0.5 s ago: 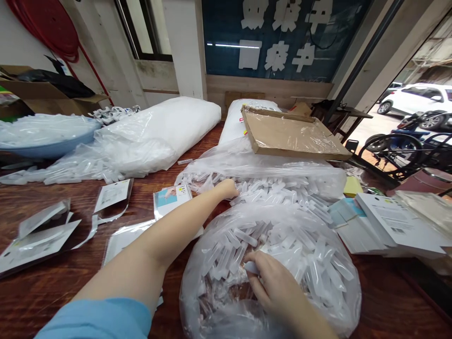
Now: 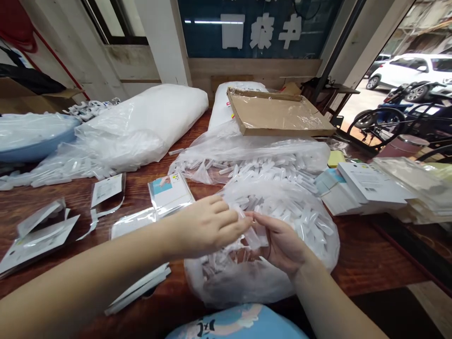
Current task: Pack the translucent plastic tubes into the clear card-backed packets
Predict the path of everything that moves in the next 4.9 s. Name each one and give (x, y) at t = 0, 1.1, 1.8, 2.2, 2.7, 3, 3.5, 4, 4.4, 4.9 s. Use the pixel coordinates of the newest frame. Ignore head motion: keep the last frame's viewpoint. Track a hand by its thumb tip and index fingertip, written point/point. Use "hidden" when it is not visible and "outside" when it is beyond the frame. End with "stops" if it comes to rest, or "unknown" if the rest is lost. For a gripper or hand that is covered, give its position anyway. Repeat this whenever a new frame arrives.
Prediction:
clear card-backed packet: (134, 226) (134, 226) (134, 226) (128, 248) (92, 270) (102, 274) (110, 279) (126, 290) (138, 298) (126, 289)
bunch of translucent plastic tubes: (254, 234) hidden outside (143, 331) (117, 330) (120, 330) (157, 303) (173, 300) (167, 333) (161, 303)
left hand: (235, 232)/(251, 221) outside/(252, 298) (125, 279)/(132, 251) (128, 275)/(138, 251) (83, 308)/(95, 268) (91, 305)/(49, 288) (131, 316)/(132, 273) (147, 333)/(158, 290) outside/(172, 314) outside/(157, 287)
right hand: (253, 214)/(243, 217) (213, 269)/(194, 274) outside (127, 328)/(122, 332) outside outside (133, 320)/(159, 299) (164, 315)/(177, 305) (164, 331)/(155, 313) (194, 312)/(175, 306)

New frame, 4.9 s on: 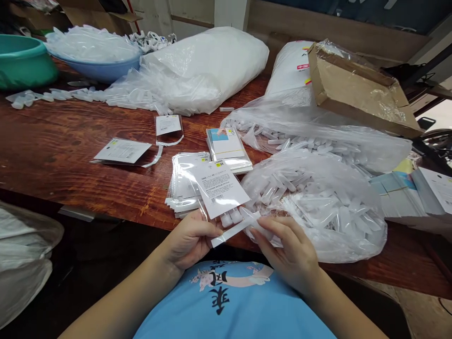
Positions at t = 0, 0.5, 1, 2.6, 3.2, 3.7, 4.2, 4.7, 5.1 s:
clear card-backed packet: (221, 195) (225, 200) (231, 204) (191, 196) (124, 114) stops
bunch of translucent plastic tubes: (239, 217) (235, 228) (236, 236) hidden hidden hidden hidden hidden hidden
bunch of translucent plastic tubes: hidden hidden hidden hidden hidden (282, 203) (323, 183) (281, 212) (282, 210)
left hand: (225, 233)/(236, 204) (226, 248)/(246, 215) (231, 254)/(249, 219) (215, 217)/(229, 196) (204, 91)/(193, 87) (260, 128)/(257, 124) (271, 148)/(282, 143) (268, 196)/(277, 186) (277, 208)/(268, 188)
right hand: (261, 233)/(260, 220) (264, 240)/(255, 228) (258, 233)/(251, 197) (273, 214)/(270, 193) (293, 197)/(283, 194) (292, 205)/(284, 203) (319, 186)/(311, 173) (287, 219)/(278, 208) (284, 208)/(273, 205)

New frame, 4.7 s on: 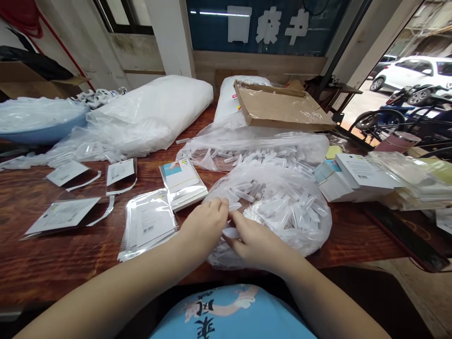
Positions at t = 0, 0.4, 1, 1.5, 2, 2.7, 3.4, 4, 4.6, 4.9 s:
clear card-backed packet: (152, 219) (152, 219) (152, 219) (148, 220) (124, 242) (142, 233) (151, 236) (167, 231) (175, 239) (172, 236)
bunch of translucent plastic tubes: (230, 231) (224, 230) (208, 239) (169, 276) (146, 287) (159, 264) (151, 281) (188, 258) (176, 274) (175, 260)
left hand: (216, 219)/(226, 205) (215, 231)/(215, 211) (158, 228)/(159, 210) (148, 251)/(161, 230) (113, 281)/(96, 249) (122, 262)/(67, 255) (141, 273)/(143, 237) (157, 275)/(158, 232) (167, 288)/(179, 247) (153, 284)/(169, 238)
right hand: (232, 238)/(226, 228) (223, 229)/(216, 228) (203, 232)/(190, 234) (159, 288)/(145, 295) (130, 301)/(133, 298) (144, 277)/(150, 265) (152, 277)/(146, 266) (201, 270)/(188, 235) (159, 305)/(187, 248) (209, 262)/(200, 233)

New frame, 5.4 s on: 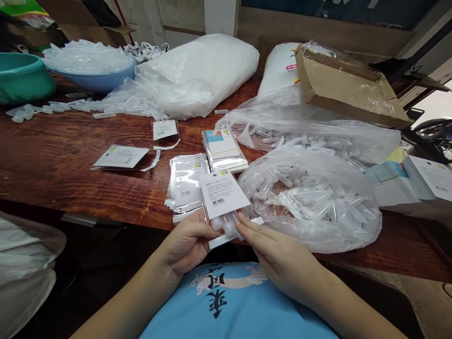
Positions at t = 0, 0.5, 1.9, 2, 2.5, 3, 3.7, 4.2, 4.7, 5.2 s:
clear card-backed packet: (224, 199) (233, 208) (116, 139) (118, 131) (108, 122) stops
bunch of translucent plastic tubes: (229, 224) (237, 235) hidden hidden hidden hidden hidden hidden hidden hidden
bunch of translucent plastic tubes: hidden hidden hidden hidden (289, 185) (301, 192) (300, 171) (279, 199) (258, 212) (229, 227)
left hand: (222, 234)/(233, 205) (229, 251)/(244, 212) (122, 151)/(148, 150) (119, 133)/(146, 140) (252, 132)/(251, 128) (268, 144)/(268, 138) (282, 166)/(283, 162) (269, 184)/(269, 185) (256, 194)/(253, 194) (196, 203)/(196, 184)
right hand: (255, 241)/(233, 223) (242, 242)/(241, 198) (307, 188)/(301, 183) (300, 183)/(295, 180) (287, 184)/(286, 182) (298, 198)/(295, 197) (298, 174)/(291, 160) (280, 200)/(266, 191) (253, 208)/(240, 209) (226, 228)/(211, 229)

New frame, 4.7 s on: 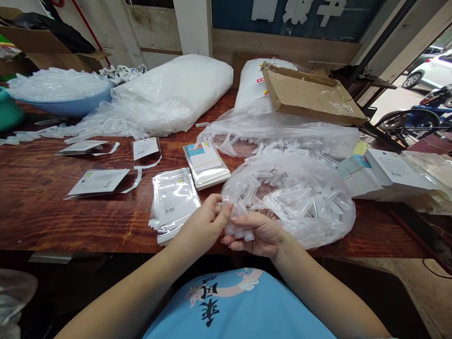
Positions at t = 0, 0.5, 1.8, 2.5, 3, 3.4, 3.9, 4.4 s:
clear card-backed packet: (175, 198) (175, 198) (169, 197) (184, 190) (187, 193) (189, 195) stops
clear card-backed packet: hidden hidden hidden (192, 230) (198, 230) (201, 239) (198, 229) (201, 237)
bunch of translucent plastic tubes: (239, 221) (213, 240) (201, 220) (197, 213) (204, 212) (198, 214) (204, 204) (194, 213)
left hand: (234, 204)/(234, 203) (181, 220)/(180, 200) (164, 215)/(145, 190) (189, 215)/(186, 191) (193, 217)/(190, 192) (194, 224)/(196, 195) (187, 221)/(190, 193) (192, 226)/(194, 196)
right hand: (232, 218)/(222, 220) (209, 242)/(195, 246) (184, 229)/(195, 222) (190, 219)/(197, 203) (202, 218)/(210, 213) (201, 218)/(199, 198) (212, 213)/(212, 190) (202, 215)/(206, 197)

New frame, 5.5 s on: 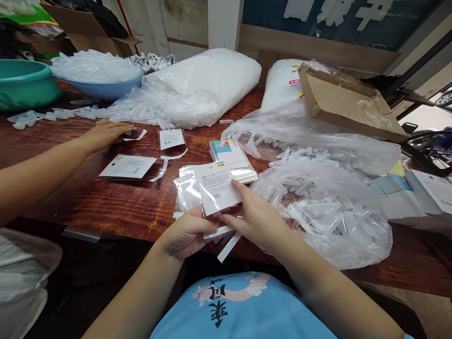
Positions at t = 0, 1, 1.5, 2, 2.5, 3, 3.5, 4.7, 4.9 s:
clear card-backed packet: (218, 191) (215, 186) (228, 157) (173, 139) stops
clear card-backed packet: (225, 239) (221, 227) (208, 209) (217, 221) (217, 221) (217, 221) hidden hidden hidden
bunch of translucent plastic tubes: hidden hidden hidden hidden hidden hidden (319, 226) (305, 245) (299, 217)
left hand: (219, 233)/(231, 196) (222, 237)/(227, 197) (221, 234)/(239, 215) (208, 205)/(198, 182) (210, 203)/(209, 192) (240, 178)/(241, 167) (292, 155)/(288, 152) (299, 235)/(321, 226) (306, 221)/(312, 189)
right hand: (226, 215)/(233, 181) (228, 196)/(222, 195) (237, 168)/(233, 166) (212, 152)/(214, 158) (310, 212)/(300, 209) (287, 213)/(275, 209) (317, 225)/(312, 219) (311, 244)/(292, 239) (302, 229)/(285, 220)

